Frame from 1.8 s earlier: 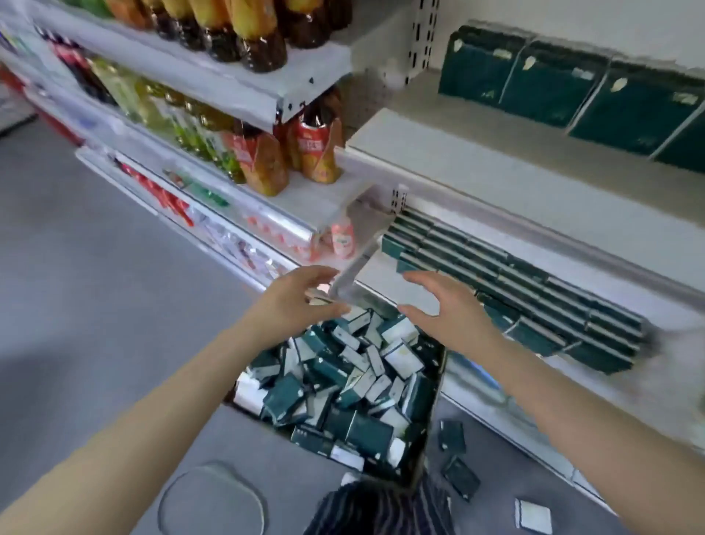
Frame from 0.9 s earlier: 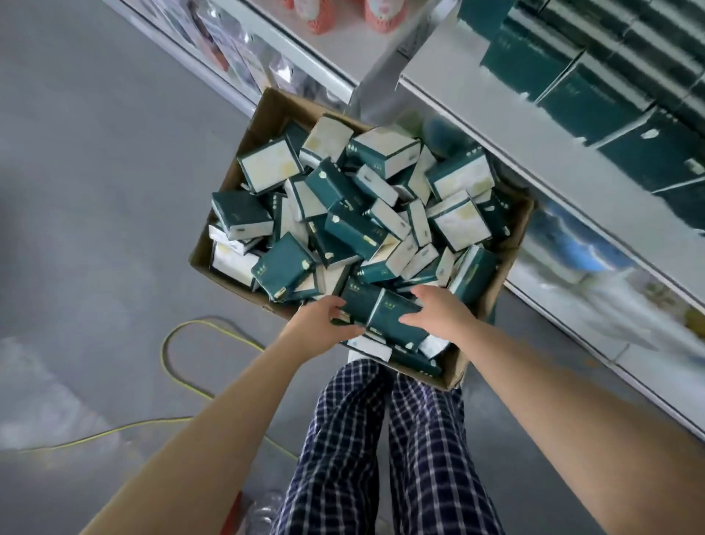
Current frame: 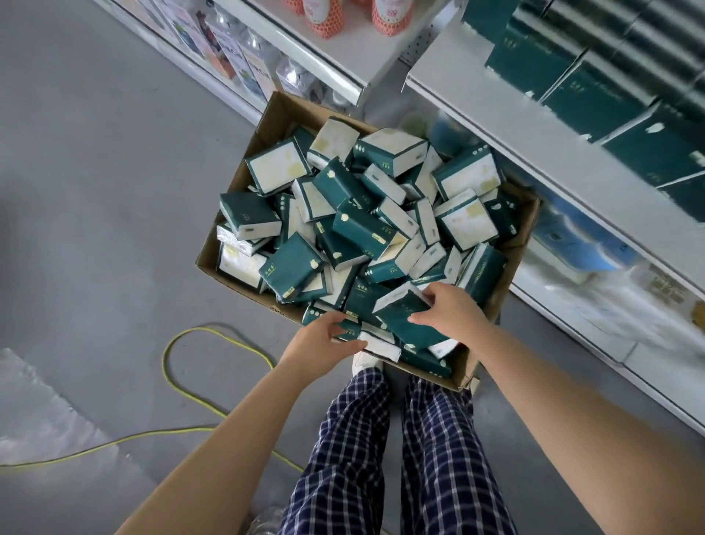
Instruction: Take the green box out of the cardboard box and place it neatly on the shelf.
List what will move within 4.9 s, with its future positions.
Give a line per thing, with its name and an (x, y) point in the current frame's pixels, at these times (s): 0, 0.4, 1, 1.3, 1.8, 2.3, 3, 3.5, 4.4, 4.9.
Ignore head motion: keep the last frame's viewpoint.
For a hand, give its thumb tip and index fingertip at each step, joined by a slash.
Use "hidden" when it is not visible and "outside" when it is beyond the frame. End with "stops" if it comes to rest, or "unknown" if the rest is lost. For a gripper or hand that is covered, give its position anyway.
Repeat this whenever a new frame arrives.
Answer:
green tissue pack: (408, 317) (436, 268) outside hidden hidden hidden hidden hidden hidden hidden
left hand: (366, 338)/(345, 313) (418, 293)/(380, 283) outside/(573, 169) unknown
right hand: (406, 317)/(421, 305) (442, 261)/(445, 257) outside/(697, 108) unknown

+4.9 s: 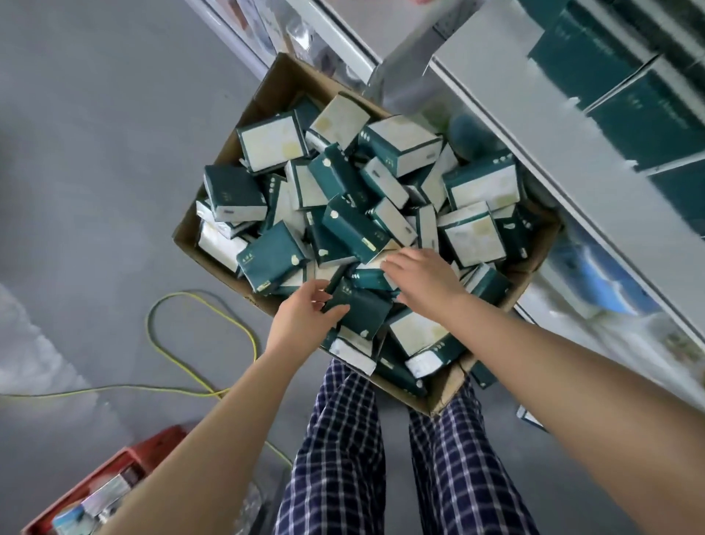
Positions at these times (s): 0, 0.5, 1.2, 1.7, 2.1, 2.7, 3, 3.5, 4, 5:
green tissue pack: (377, 272) (368, 280) (475, 140) hidden hidden hidden hidden hidden hidden hidden
left hand: (345, 303)/(325, 282) (356, 299)/(329, 269) (435, 116)/(400, 119) unknown
right hand: (399, 287)/(384, 261) (393, 292)/(385, 268) (665, 128)/(539, 137) unknown

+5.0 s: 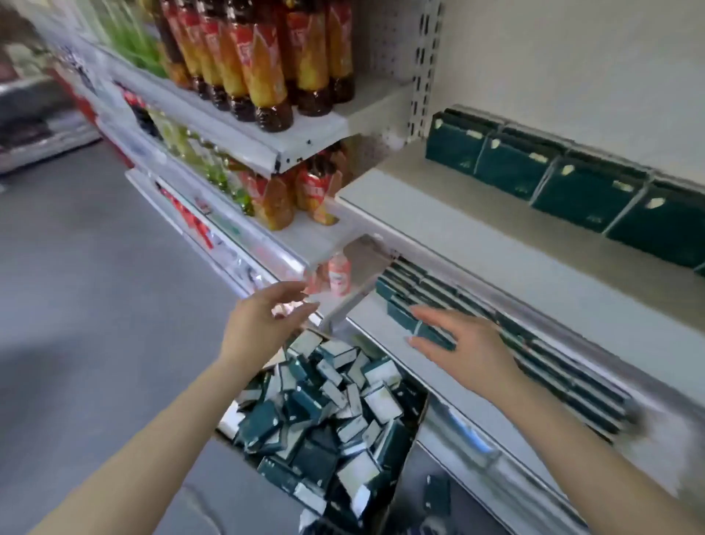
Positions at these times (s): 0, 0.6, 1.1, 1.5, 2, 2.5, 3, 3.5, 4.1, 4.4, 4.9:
green tissue pack: (314, 403) (314, 403) (302, 400) (299, 414) (336, 404) (454, 373) outside outside outside outside outside
left hand: (318, 305)/(311, 292) (261, 429)/(252, 421) (286, 442)/(276, 438) (275, 435)/(263, 432) (320, 399)/(318, 394) (432, 384)/(417, 372) (620, 335)/(594, 311) outside outside outside outside
right hand: (407, 343)/(408, 311) (308, 421)/(323, 403) (306, 416)/(317, 393) (307, 425)/(312, 412) (354, 407)/(348, 388) (479, 390)/(472, 374) outside/(684, 331) outside outside outside outside

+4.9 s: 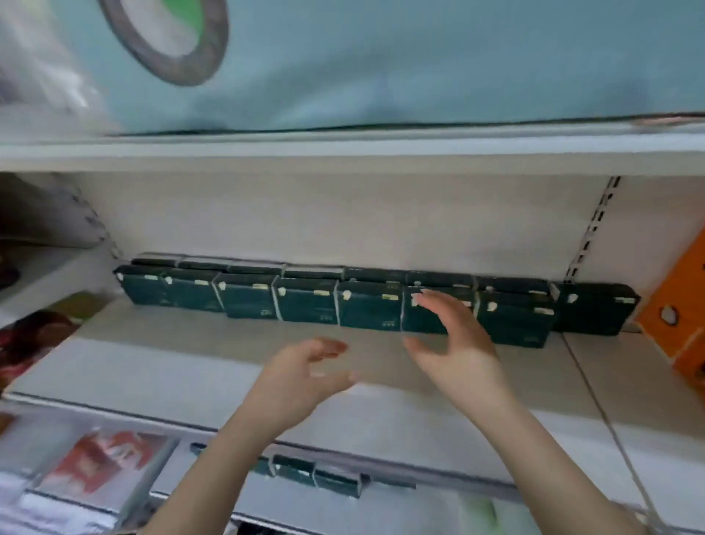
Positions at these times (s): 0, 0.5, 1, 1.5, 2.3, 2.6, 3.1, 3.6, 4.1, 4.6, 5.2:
green tissue pack: outside outside outside outside outside outside outside outside outside (224, 372) (530, 336)
left hand: (362, 372)/(350, 350) outside outside outside outside outside outside outside outside/(130, 530) (204, 370)/(217, 347) (497, 332)/(498, 330)
right hand: (406, 336)/(412, 294) outside outside outside outside outside outside outside (136, 514)/(166, 479) (267, 371)/(278, 349) (567, 350)/(564, 337)

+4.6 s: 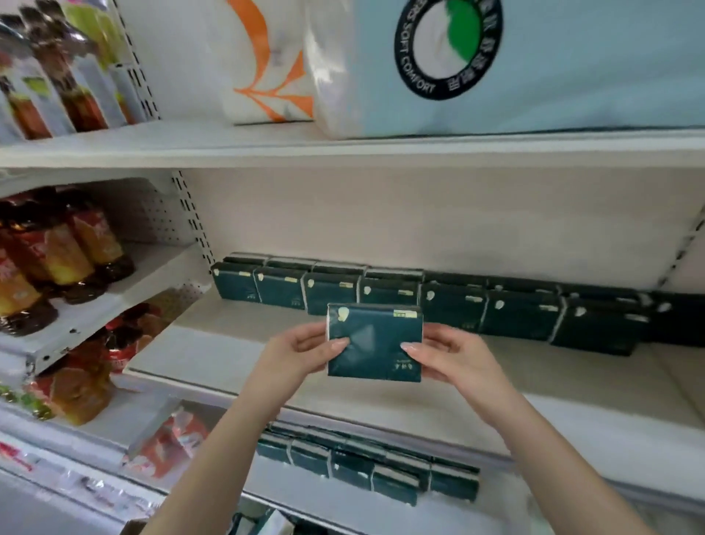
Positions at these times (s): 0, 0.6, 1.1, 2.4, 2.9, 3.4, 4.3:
green tissue pack: (374, 343) (661, 339) outside outside hidden hidden hidden
left hand: (344, 343)/(343, 327) (610, 336)/(613, 334) (676, 343)/(645, 354) (573, 359)/(542, 306) (283, 437)/(251, 371) outside outside
right hand: (404, 348)/(401, 332) (693, 359)/(689, 345) outside (611, 350)/(630, 288) (327, 421)/(313, 354) outside/(165, 501) outside

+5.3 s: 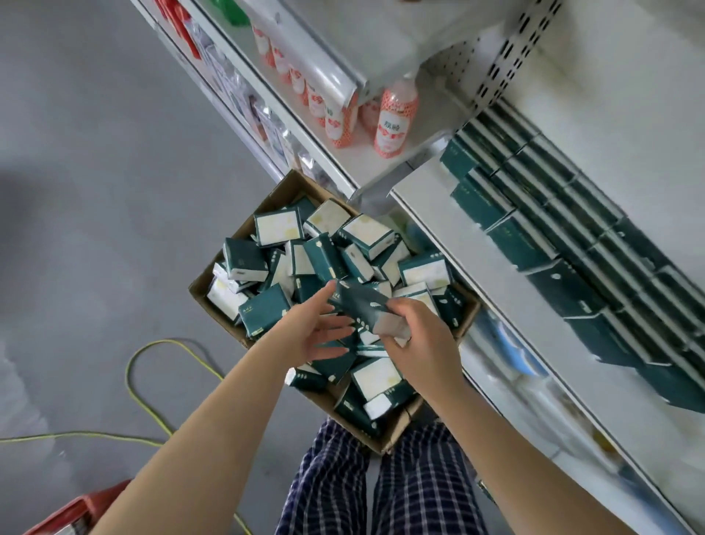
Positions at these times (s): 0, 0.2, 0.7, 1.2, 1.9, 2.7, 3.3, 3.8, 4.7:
green tissue pack: (369, 308) (378, 312) (414, 413) hidden outside outside outside outside hidden
left hand: (340, 283)/(339, 311) (375, 290)/(365, 303) (469, 373)/(468, 335) unknown
right hand: (381, 332)/(387, 305) (388, 343)/(393, 307) (477, 393)/(450, 335) unknown

